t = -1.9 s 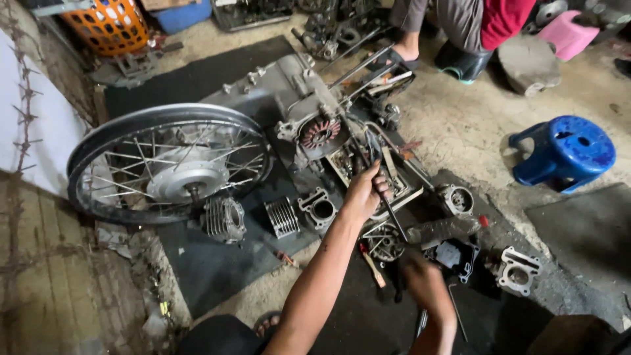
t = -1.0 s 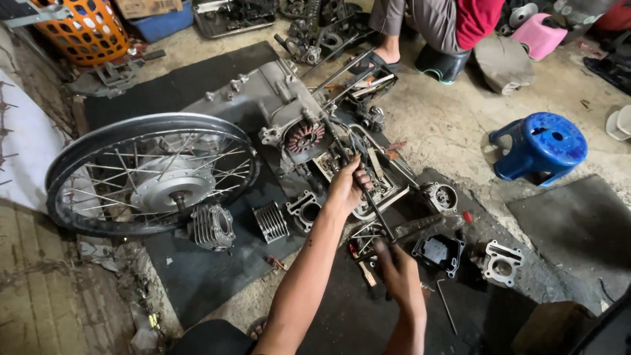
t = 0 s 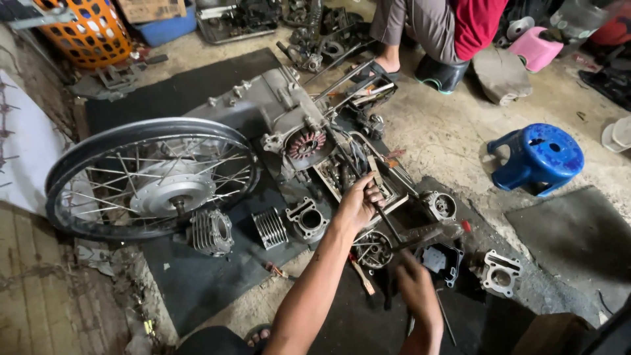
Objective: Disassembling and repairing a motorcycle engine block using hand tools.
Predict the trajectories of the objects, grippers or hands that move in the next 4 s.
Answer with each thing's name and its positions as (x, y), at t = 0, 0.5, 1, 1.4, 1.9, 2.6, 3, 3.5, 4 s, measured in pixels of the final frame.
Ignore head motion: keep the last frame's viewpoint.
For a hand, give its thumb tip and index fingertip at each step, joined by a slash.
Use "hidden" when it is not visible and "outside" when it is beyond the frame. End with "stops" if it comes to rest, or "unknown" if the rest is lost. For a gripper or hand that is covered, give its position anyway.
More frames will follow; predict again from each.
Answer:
long black T-handle socket wrench: (375, 202) (372, 201) (377, 201) (374, 197) (376, 196) (379, 198) (380, 197) (379, 192) (463, 177)
left hand: (369, 174)/(366, 185) (365, 168)/(362, 178) (367, 166)/(364, 177) (387, 183)/(369, 170) (468, 219)/(462, 233) (488, 208)/(460, 229) (485, 204)/(461, 226) (499, 218)/(463, 218) (407, 165)/(402, 177)
right hand: (400, 270)/(397, 252) (385, 273)/(378, 248) (392, 250)/(415, 236) (398, 225)/(390, 242) (394, 229)/(387, 244) (422, 267)/(418, 277) (395, 232)/(392, 242) (404, 230)/(403, 238) (504, 217)/(489, 213)

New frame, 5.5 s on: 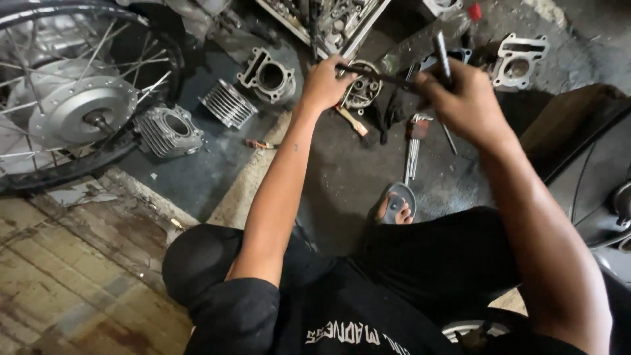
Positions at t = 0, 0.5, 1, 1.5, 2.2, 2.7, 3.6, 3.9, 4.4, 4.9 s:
long black T-handle socket wrench: (396, 81) (390, 75) (393, 60) (396, 62) (417, 57) (408, 80) (356, 65) (353, 59) (351, 56) (348, 56)
long steel bolt: hidden hidden (332, 66) (330, 70) (298, 22) (289, 15) outside outside outside outside
left hand: (351, 77)/(347, 67) (358, 73)/(352, 57) (328, 89)/(331, 80) (326, 92)/(324, 93) (316, 29)/(319, 18) (317, 25)/(321, 16) outside outside outside outside
right hand: (421, 80)/(422, 86) (419, 86)/(419, 100) (431, 69)/(428, 76) (442, 62)/(438, 70) (491, 82)/(474, 67) (479, 109)/(463, 94) (404, 124)/(400, 100) (405, 118)/(399, 96) (400, 113)/(393, 92) (397, 115)/(392, 92)

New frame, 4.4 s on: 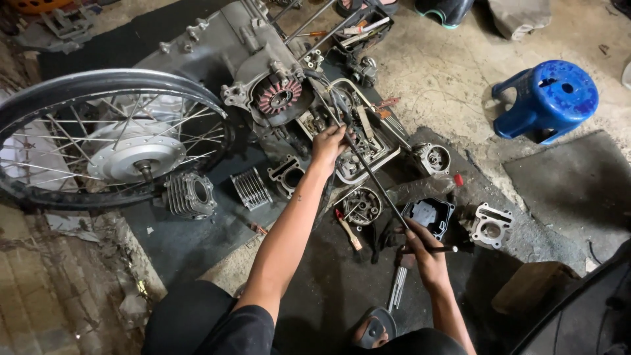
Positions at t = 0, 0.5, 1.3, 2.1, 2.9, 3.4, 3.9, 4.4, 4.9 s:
long black T-handle socket wrench: (379, 185) (377, 185) (376, 186) (371, 179) (358, 157) (356, 157) (357, 158) stops
left hand: (343, 130)/(346, 125) (342, 130)/(346, 126) (342, 130)/(345, 126) (333, 119)/(333, 116) (373, 154)/(377, 164) (366, 150)/(369, 163) (364, 143)/(366, 155) (362, 138)/(364, 151) (356, 137)/(359, 146)
right hand: (410, 235)/(405, 219) (407, 236)/(404, 219) (407, 237)/(405, 220) (394, 223)/(391, 208) (382, 181)/(377, 172) (388, 221)/(390, 211) (374, 232)/(360, 231) (392, 216)/(396, 203) (369, 240)/(357, 232)

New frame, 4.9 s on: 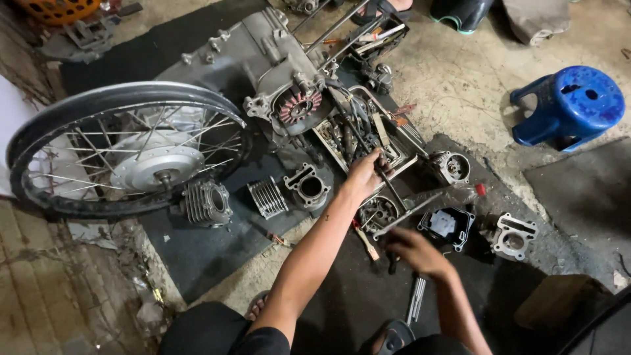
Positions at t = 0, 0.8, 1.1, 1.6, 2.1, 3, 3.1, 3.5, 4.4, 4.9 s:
long black T-handle socket wrench: (378, 170) (375, 170) (378, 168) (378, 166) (378, 166) (378, 166) (380, 166) (378, 165) (380, 172) (407, 194)
left hand: (375, 145)/(379, 154) (368, 138)/(372, 146) (367, 133)/(372, 142) (367, 131)/(371, 140) (365, 128)/(368, 136) (365, 130)/(368, 139) (367, 124)/(370, 134) (381, 146)/(386, 150) (381, 147)/(385, 150) (410, 183)/(409, 191)
right hand: (391, 249)/(379, 241) (402, 241)/(390, 226) (389, 246)/(380, 240) (426, 221)/(428, 184) (422, 248)/(417, 231) (389, 209)/(399, 213) (390, 208)/(399, 213) (389, 199)/(399, 219) (391, 200)/(398, 221) (425, 235)/(424, 219)

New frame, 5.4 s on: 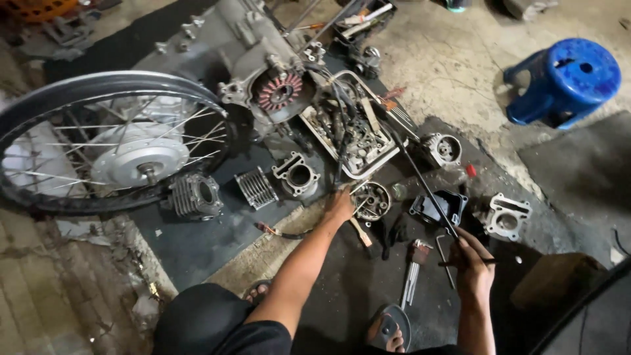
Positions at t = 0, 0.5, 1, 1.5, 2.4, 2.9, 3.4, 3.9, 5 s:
long black T-handle socket wrench: (426, 190) (420, 196) (396, 218) (391, 212) (352, 196) stops
long steel bolt: (359, 186) (351, 195) (334, 164) (331, 156) (296, 137) (296, 135) (294, 132) stops
left hand: (349, 206)/(348, 185) (354, 189)/(357, 188) (344, 165)/(347, 159) (341, 159)/(343, 154) (309, 148)/(310, 142) stops
right hand: (464, 245)/(454, 230) (461, 248)/(450, 233) (441, 251)/(430, 241) (433, 248)/(420, 238) (388, 236)/(381, 225) (387, 232)/(380, 222) (381, 235)/(374, 224) (386, 233)/(379, 222) (387, 232)/(380, 221)

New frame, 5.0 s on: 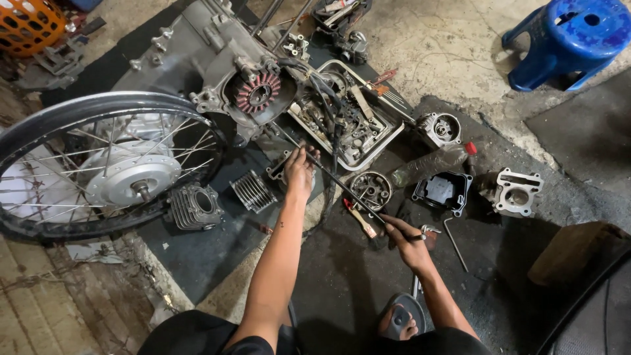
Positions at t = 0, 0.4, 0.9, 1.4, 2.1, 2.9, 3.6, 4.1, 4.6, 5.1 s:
long black T-handle socket wrench: (348, 191) (347, 190) (338, 190) (314, 174) (324, 182) stops
left hand: (300, 149)/(301, 142) (300, 148)/(301, 141) (294, 141)/(294, 134) (322, 160)/(331, 165) (328, 166)/(330, 179) (321, 162)/(322, 174) (317, 161)/(317, 172) (314, 155)/(316, 167) stops
right hand: (388, 227)/(381, 217) (387, 227)/(380, 217) (366, 224)/(361, 211) (338, 203)/(333, 190) (375, 214)/(379, 189) (361, 230)/(358, 200) (348, 246)/(333, 235) (365, 225)/(362, 197) (362, 248)/(350, 230) (352, 258)/(347, 236)

